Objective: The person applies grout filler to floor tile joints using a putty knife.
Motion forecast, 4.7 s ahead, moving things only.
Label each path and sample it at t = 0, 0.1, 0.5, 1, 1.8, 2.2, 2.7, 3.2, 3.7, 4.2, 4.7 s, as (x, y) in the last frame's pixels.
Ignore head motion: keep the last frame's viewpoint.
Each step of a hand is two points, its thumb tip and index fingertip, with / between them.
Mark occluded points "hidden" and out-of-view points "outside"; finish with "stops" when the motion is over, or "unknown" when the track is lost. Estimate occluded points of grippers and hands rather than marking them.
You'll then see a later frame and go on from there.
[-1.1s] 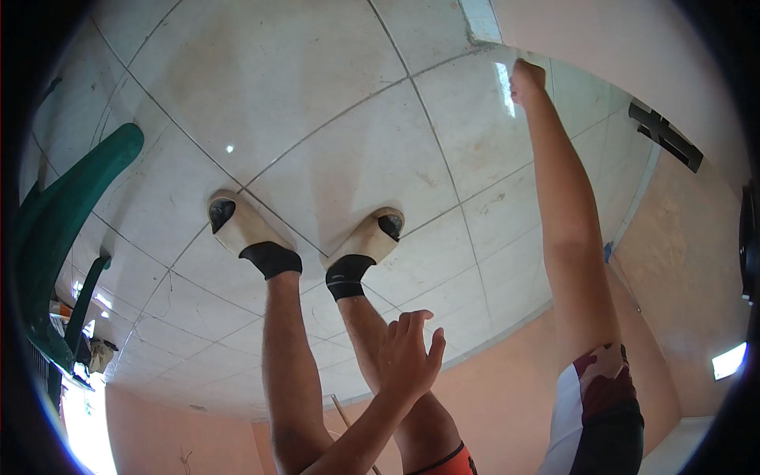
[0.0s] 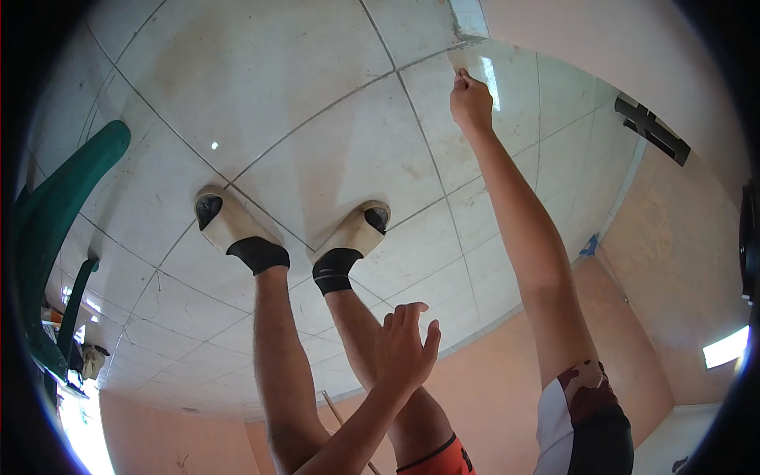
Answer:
small pale putty knife: (458, 63) (460, 64) (453, 52) (439, 49) hidden hidden hidden (440, 9) outside outside outside
right hand: (459, 78)/(460, 73) (458, 78)/(459, 74) (448, 60)/(443, 69) (439, 55)/(435, 59) (419, 6)/(413, 5) (425, 16)/(423, 16) (424, 14)/(424, 26) (423, 22)/(419, 29) (432, 15)/(432, 15) (436, 10)/(430, 21) outside

